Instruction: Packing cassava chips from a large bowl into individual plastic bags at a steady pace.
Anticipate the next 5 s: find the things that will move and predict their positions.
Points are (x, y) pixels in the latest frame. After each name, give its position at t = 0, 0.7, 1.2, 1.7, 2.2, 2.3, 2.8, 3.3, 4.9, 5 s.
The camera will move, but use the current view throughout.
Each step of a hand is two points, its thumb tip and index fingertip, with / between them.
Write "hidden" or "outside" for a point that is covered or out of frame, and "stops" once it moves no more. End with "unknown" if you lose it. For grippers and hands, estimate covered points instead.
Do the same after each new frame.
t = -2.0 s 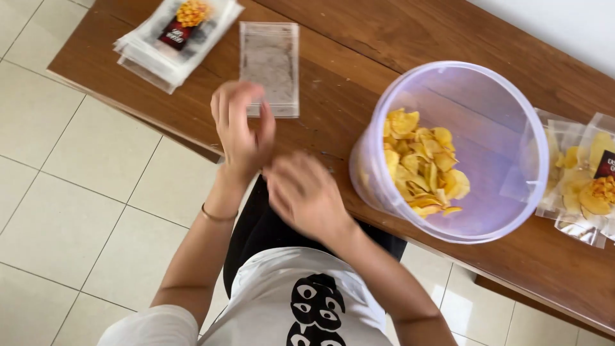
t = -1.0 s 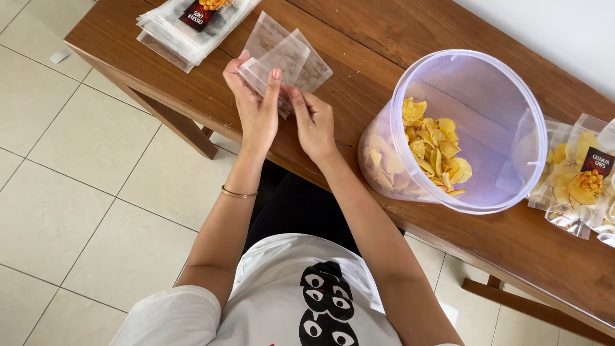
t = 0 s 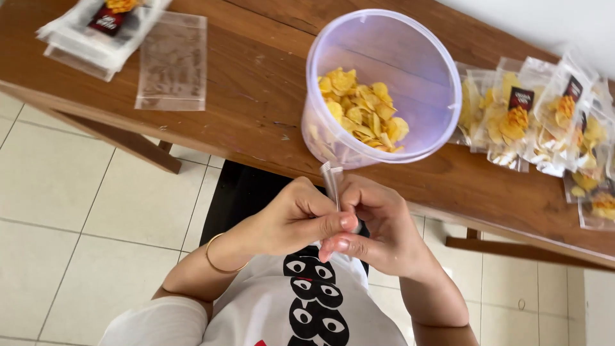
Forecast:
clear plastic zip bag: (333, 190) (352, 200) (342, 184) (329, 183) (321, 180) (315, 180) (286, 143) (284, 57) (340, 54) (314, 49)
yellow cassava chip: hidden hidden hidden hidden hidden hidden hidden (412, 63) (391, 73) (354, 50)
left hand: (354, 220)/(328, 251) (358, 214)/(316, 236) (336, 221)/(303, 240) (368, 205)/(377, 174) (360, 198)/(367, 196) (340, 192)/(338, 169) (309, 154)/(289, 103) (328, 95)/(349, 3) (386, 79)/(399, 17) (361, 82)/(352, 19)
right hand: (331, 240)/(342, 222) (353, 211)/(364, 195) (353, 203)/(350, 198) (373, 206)/(376, 207) (338, 223)/(344, 195) (354, 203)/(367, 191) (349, 101)/(334, 81) (409, 75)/(397, 66) (387, 49)/(398, 44) (417, 23)/(434, 38)

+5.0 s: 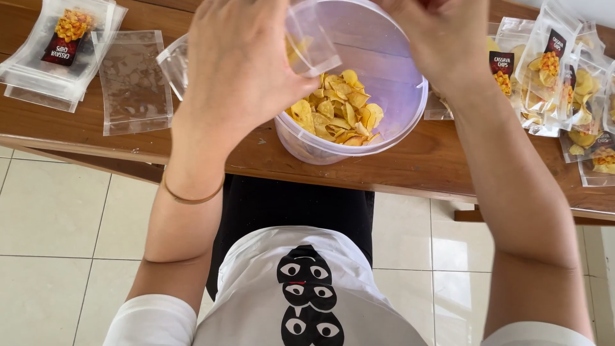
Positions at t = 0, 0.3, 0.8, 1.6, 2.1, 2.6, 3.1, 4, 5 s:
clear plastic zip bag: (250, 56) (242, 66) (249, 71) (256, 57) (247, 62) (245, 57) (260, 51) (247, 53) (265, 62)
left hand: (315, 79)/(286, 18) (290, 85)/(275, 10) (313, 100)/(302, 1) (335, 61)/outside (315, 79)/outside (312, 80)/outside (338, 66)/outside (317, 57)/outside (333, 84)/outside
right hand: (364, 7)/(384, 20) (338, 144)/(325, 123) (351, 127)/(350, 131) (330, 31)/(331, 58) (361, 146)/(357, 125) (353, 114)/(355, 115) unknown

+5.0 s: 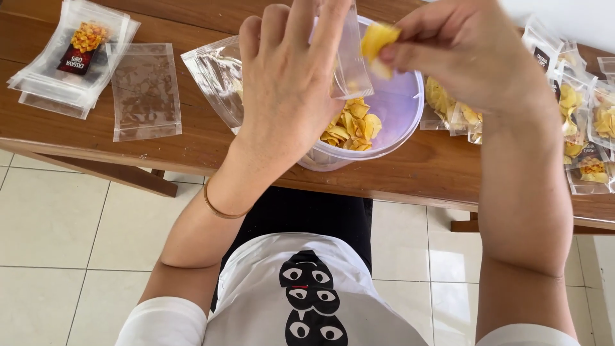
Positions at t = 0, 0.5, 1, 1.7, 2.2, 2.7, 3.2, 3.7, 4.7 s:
clear plastic zip bag: (277, 72) (288, 76) (309, 79) (334, 103) (248, 66) (261, 71) (262, 67) (277, 61) (281, 74)
yellow cassava chip: (379, 43) (343, 57) hidden hidden hidden hidden hidden hidden hidden
yellow cassava chip: hidden hidden hidden hidden hidden hidden (375, 21) (347, 30) hidden
left hand: (337, 93)/outside (354, 102)/(339, 1) (380, 116)/(325, 26) (359, 95)/(327, 6) (312, 79)/(266, 10) (318, 93)/(310, 12) (324, 88)/(305, 13) (339, 77)/(325, 12) (304, 110)/(295, 8)
right hand: (383, 58)/(377, 49) (355, 50)/(341, 39) (334, 59)/(342, 91) (381, 13)/(369, 47) (374, 51)/(353, 51) (347, 126)/(343, 119) (384, 22)/outside (353, 26)/(371, 22) (383, 45)/outside

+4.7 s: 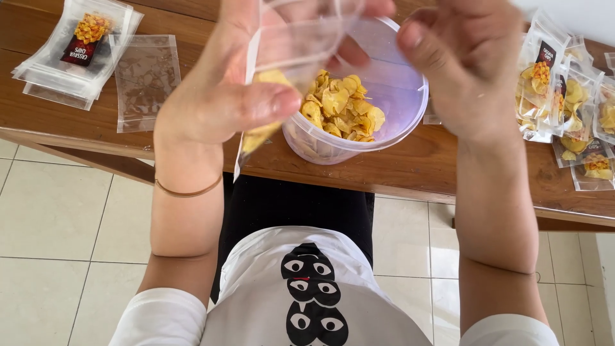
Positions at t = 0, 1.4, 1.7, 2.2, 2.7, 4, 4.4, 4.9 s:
clear plastic zip bag: (288, 67) (412, 83) (449, 101) (516, 56) (447, 75) (418, 83) stops
clear plastic zip bag: (148, 83) (148, 83) (148, 83) hidden hidden (151, 83) (146, 74) outside
left hand: (313, 101)/outside (416, 58)/(416, 47) (425, 79)/(427, 68) (507, 170)/(521, 138) (455, 121)/(433, 97) (211, 103)/(156, 70) (155, 87)/(158, 66) (370, 41)/(346, 4)
right hand: (393, 37)/outside (470, 43)/(422, 67) (500, 90)/(466, 90) (524, 80)/(519, 84) (455, 86)/(463, 84) (270, 199)/(263, 211) (270, 201)/(266, 195) (341, 69)/(361, 29)

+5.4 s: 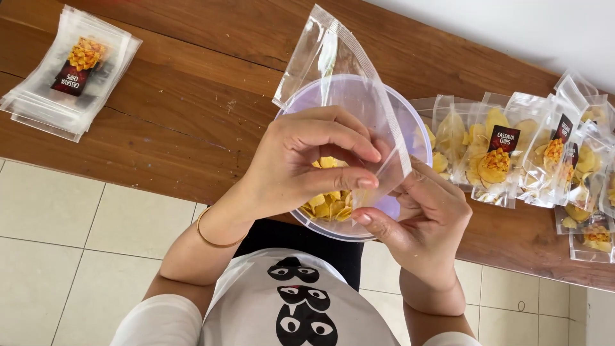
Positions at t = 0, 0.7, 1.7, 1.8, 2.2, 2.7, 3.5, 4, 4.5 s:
clear plastic zip bag: (344, 106) (340, 91) (339, 59) (344, 57) (348, 62) (394, 72) (310, 73) (257, 57) (290, 78)
left hand: (377, 189)/(376, 158) (378, 215)/(373, 145) (369, 134)/(359, 139) (377, 135)/(350, 131) (344, 120)/(339, 135) (399, 131)/(407, 95) (376, 77)/(400, 89) (312, 68)/(280, 24) (319, 82)/(331, 67)
right hand: (356, 215)/(381, 190) (386, 193)/(380, 147) (393, 130)/(393, 141) (396, 134)/(398, 148) (433, 109)/(426, 140) (421, 105)/(442, 131) (345, 123)/(351, 85) (363, 128)/(364, 122) (343, 160)/(337, 155)

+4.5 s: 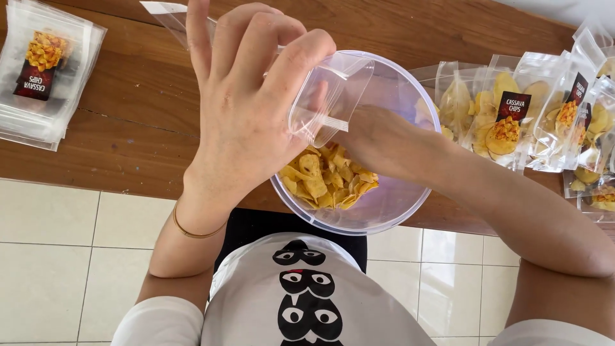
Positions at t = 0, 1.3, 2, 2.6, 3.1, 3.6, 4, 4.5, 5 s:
clear plastic zip bag: (274, 67) (262, 84) (257, 89) (257, 88) (268, 94) (233, 66) (269, 90) (264, 88) (279, 93)
yellow cassava chip: hidden hidden hidden hidden hidden hidden hidden (413, 109) (363, 95)
left hand: (308, 69)/(320, 53) (379, 91)/outside (290, 97)/(318, 30) (313, 90)/(327, 23) (355, 91)/(344, 31) (293, 59)/(267, 11) (297, 87)/(329, 44) (295, 83)/(344, 39) (382, 93)/(355, 31)
right hand: (341, 146)/(334, 141) (399, 83)/(407, 74) (355, 140)/(362, 146) (414, 86)/(445, 61) (361, 114)/(368, 98) (357, 179)/(346, 156) (363, 189)/(360, 192) (429, 114)/(445, 102) (373, 99)/(389, 91)

